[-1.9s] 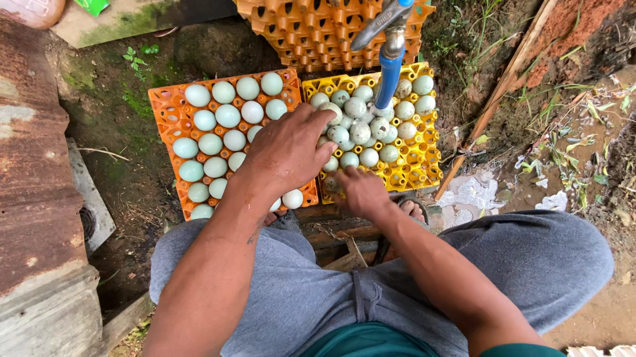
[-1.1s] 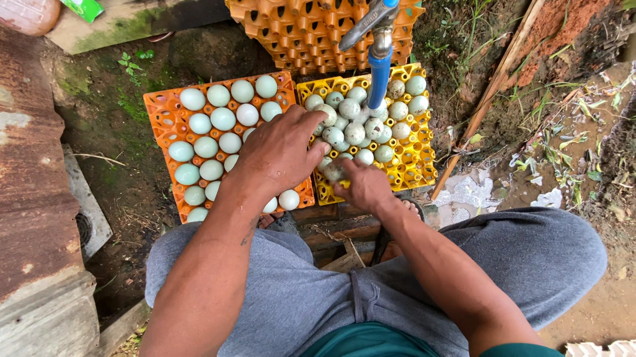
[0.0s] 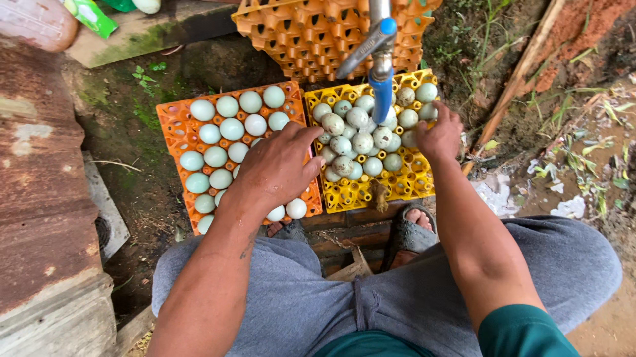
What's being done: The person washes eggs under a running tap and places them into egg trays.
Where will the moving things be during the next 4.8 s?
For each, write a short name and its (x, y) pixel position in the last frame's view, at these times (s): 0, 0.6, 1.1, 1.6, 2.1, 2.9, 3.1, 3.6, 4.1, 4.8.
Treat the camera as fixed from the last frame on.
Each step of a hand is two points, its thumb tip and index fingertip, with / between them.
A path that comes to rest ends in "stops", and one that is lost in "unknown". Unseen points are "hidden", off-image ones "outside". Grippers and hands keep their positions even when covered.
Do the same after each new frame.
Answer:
pale green egg: (428, 112) (415, 101) (349, 132) stops
dirty whitish egg: (410, 139) (410, 139) (410, 139) (410, 139) (410, 140) (376, 131) stops
pale green egg: (426, 93) (426, 93) (426, 93) (426, 93) (426, 93) (426, 93) (426, 93) (426, 93) (422, 94) (403, 155)
left hand: (320, 161)/(321, 129) (319, 159)/(321, 127) (316, 160)/(318, 128) (328, 163)/(330, 131) (327, 162)/(329, 131) (329, 164)/(331, 133) (333, 162)/(336, 133) (326, 165)/(328, 134) (320, 161)/(323, 128) (345, 172)/(348, 149)
right hand: (422, 126)/(434, 105) (413, 112)/(425, 95) (357, 146)/(358, 130) (407, 133)/(412, 114) (409, 148)/(409, 133) (376, 142)/(377, 126) (375, 147)/(377, 127) (435, 120)/(438, 95) (424, 108)/(421, 86) (396, 168)/(403, 148)

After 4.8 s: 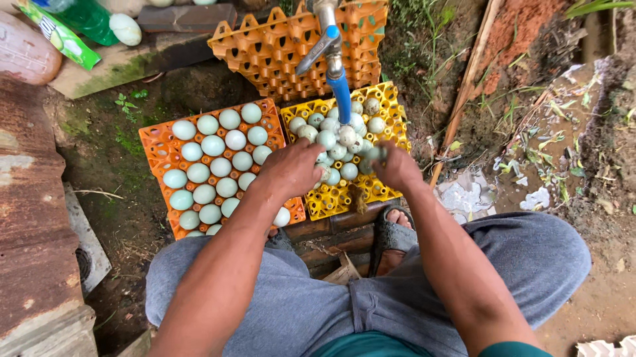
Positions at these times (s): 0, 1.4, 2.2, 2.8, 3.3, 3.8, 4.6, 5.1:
speckled pale green egg: (323, 173) hidden (343, 130) (345, 124) (341, 121) (351, 129) (348, 135) (339, 121)
small brown scrubbing pad: (359, 199) (359, 199) (359, 199) (359, 191) (363, 195) (388, 118) (366, 120) (347, 139)
left hand: (322, 170)/(322, 151) (336, 160)/(338, 155) (341, 112)/(338, 111) (346, 106)/(349, 111) (331, 103)/(342, 101) (338, 102)/(361, 117) (340, 113)/(346, 127) (335, 105)/(340, 111)
right hand: (370, 168)/(375, 151) (345, 154)/(339, 131) (340, 144)/(344, 113) (347, 199)/(362, 180) (358, 205)/(362, 199) (383, 130)/(394, 107) (358, 115)/(356, 103) (347, 147)/(346, 131)

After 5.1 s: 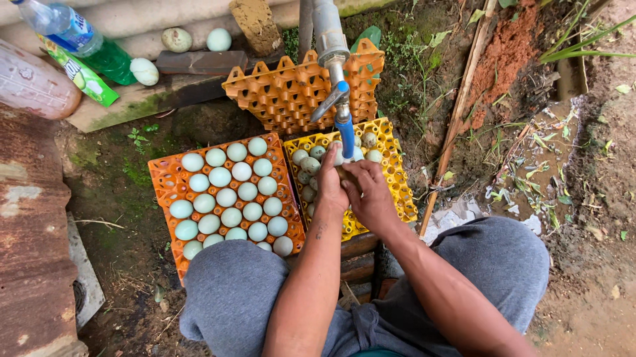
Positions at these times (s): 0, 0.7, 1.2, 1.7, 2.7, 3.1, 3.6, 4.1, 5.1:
speckled pale green egg: (337, 155) (335, 162) (336, 165) (335, 162) (341, 169) (338, 161) (337, 155) (337, 167) (343, 166)
left hand: (334, 142)/(339, 146) (321, 148)/(331, 147) (328, 146)/(341, 150) (319, 147)/(336, 149) (338, 150)/(342, 148) (330, 151)/(334, 145) (329, 149)/(335, 143) (330, 154)/(332, 148) (340, 152)/(343, 146)
right hand: (346, 180)/(344, 165) (360, 159)/(359, 146) (347, 164)/(344, 162) (352, 171)/(349, 160) (351, 159)/(350, 151) (340, 175)/(335, 168) (342, 170)/(340, 163) (347, 169)/(345, 163) (360, 153)/(361, 144)

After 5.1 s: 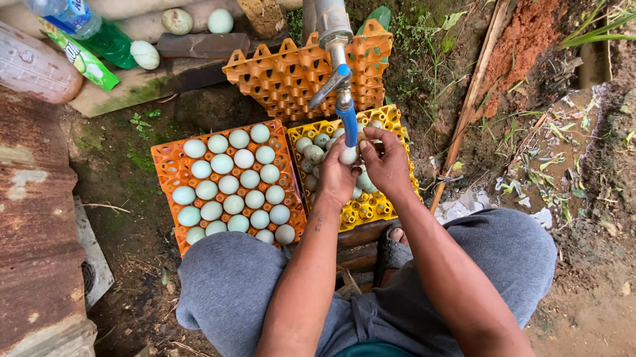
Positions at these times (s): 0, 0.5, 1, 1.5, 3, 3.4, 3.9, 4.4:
small brown scrubbing pad: hidden hidden hidden (358, 154) hidden (340, 157) (340, 163) (389, 172)
left hand: (345, 140)/(349, 133) (337, 141)/(341, 138) (342, 133)/(341, 143) (338, 142)/(342, 142) (334, 134)/(337, 139) (335, 142)/(342, 143) (334, 145)/(340, 146) (331, 141)/(345, 145)
right hand: (366, 141)/(367, 132) (347, 173)/(341, 168) (348, 159)/(349, 149) (361, 149)/(359, 142) (345, 170)/(341, 158) (347, 154)/(346, 150) (343, 168)/(341, 158) (385, 175)/(384, 170)

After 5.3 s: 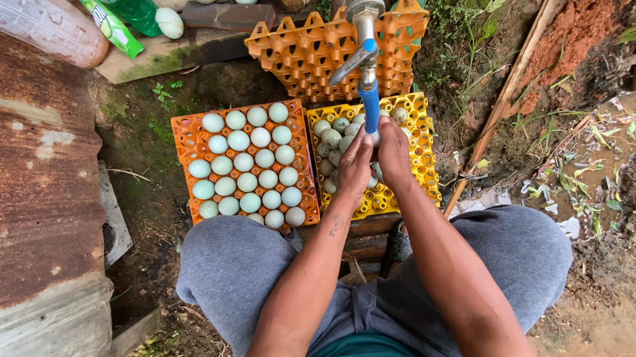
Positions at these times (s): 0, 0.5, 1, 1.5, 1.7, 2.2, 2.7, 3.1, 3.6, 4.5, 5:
left hand: (367, 137)/(366, 123) (354, 123)/(362, 126) (359, 116)/(364, 116) (343, 122)/(364, 126) (364, 128)/(372, 121) (351, 119)/(363, 111) (362, 124)/(367, 111) (362, 125)/(366, 110) (355, 116)/(371, 114) (373, 131)/(372, 115) (366, 128)/(373, 113)
right hand: (385, 124)/(370, 126) (360, 137)/(358, 130) (368, 129)/(358, 121) (359, 135)/(351, 127) (388, 120)/(373, 124) (362, 141)/(369, 118) (363, 148)/(371, 119) (361, 152)/(377, 119) (359, 152)/(373, 121) (387, 132)/(380, 118) (391, 131)/(380, 118)

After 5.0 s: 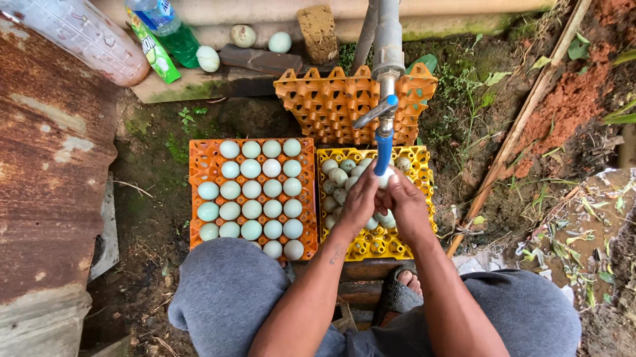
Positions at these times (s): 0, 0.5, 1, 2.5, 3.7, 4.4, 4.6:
speckled pale green egg: (384, 178) (377, 180) (371, 185) (383, 180) (367, 180) (366, 182) hidden
left hand: (373, 171)/(380, 158) (370, 166)/(378, 166) (366, 172)/(375, 172) (375, 178)/(379, 166) (361, 160)/(379, 164) (361, 166)/(373, 179) (370, 171)/(383, 184)
right hand: (395, 176)/(386, 164) (371, 192)/(381, 170) (366, 199)/(368, 177) (397, 170)/(375, 180) (367, 188)/(370, 170) (363, 183)/(361, 174) (391, 166)/(376, 171)

